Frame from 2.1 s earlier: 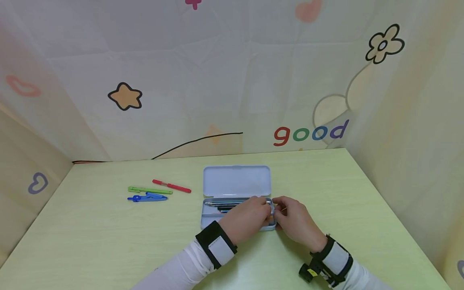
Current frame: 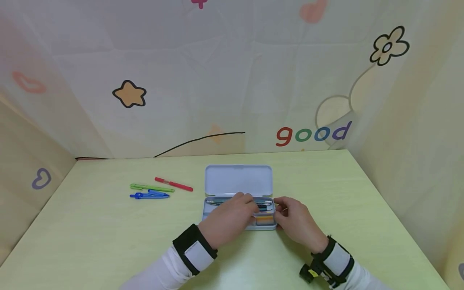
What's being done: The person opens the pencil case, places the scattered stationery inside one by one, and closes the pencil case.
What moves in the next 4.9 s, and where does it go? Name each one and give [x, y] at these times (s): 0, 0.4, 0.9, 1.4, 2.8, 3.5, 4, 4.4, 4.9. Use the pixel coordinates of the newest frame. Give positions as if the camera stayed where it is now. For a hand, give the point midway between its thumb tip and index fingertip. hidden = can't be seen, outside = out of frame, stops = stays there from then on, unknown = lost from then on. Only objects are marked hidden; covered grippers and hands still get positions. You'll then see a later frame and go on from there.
blue drawing compass: [150, 195] [150, 195] [150, 195] [150, 195] [148, 195] [149, 197] [153, 198] [159, 198] [171, 199]
left hand: [256, 213] [239, 204] [212, 199] [189, 193] [154, 194] [155, 197] [156, 197] [162, 198] [171, 200]

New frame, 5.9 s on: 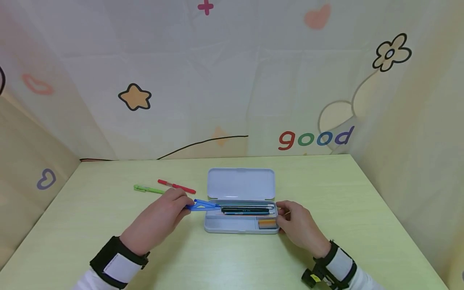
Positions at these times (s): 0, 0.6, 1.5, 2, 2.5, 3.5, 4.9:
blue drawing compass: [201, 206] [213, 212] [224, 218] [227, 219] [230, 220] [234, 221] [235, 222]
left hand: [197, 207] [208, 212] [218, 217] [221, 216] [225, 218] [229, 219] [230, 220]

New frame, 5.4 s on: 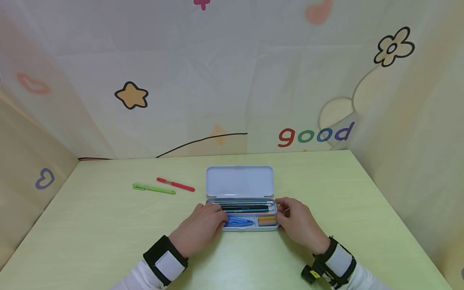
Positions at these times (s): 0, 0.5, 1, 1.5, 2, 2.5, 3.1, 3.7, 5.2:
left hand: [229, 219] [228, 219] [226, 216] [210, 202] [191, 192] [169, 185] [159, 184] [160, 187] [159, 190]

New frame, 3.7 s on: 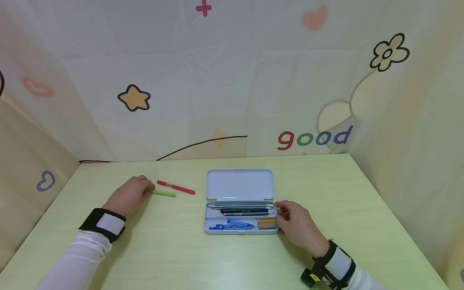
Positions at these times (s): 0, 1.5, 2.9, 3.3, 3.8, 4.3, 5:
green pen: [155, 192] [155, 193] [178, 194] [187, 195] [201, 195] [214, 197] [231, 197]
left hand: [161, 190] [159, 192] [177, 193] [186, 196] [198, 196] [209, 196] [224, 198]

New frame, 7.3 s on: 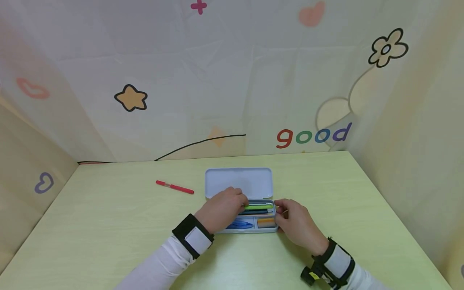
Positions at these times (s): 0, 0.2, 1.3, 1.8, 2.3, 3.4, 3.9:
left hand: [248, 204] [248, 206] [248, 209] [248, 209] [246, 207] [219, 188] [204, 182]

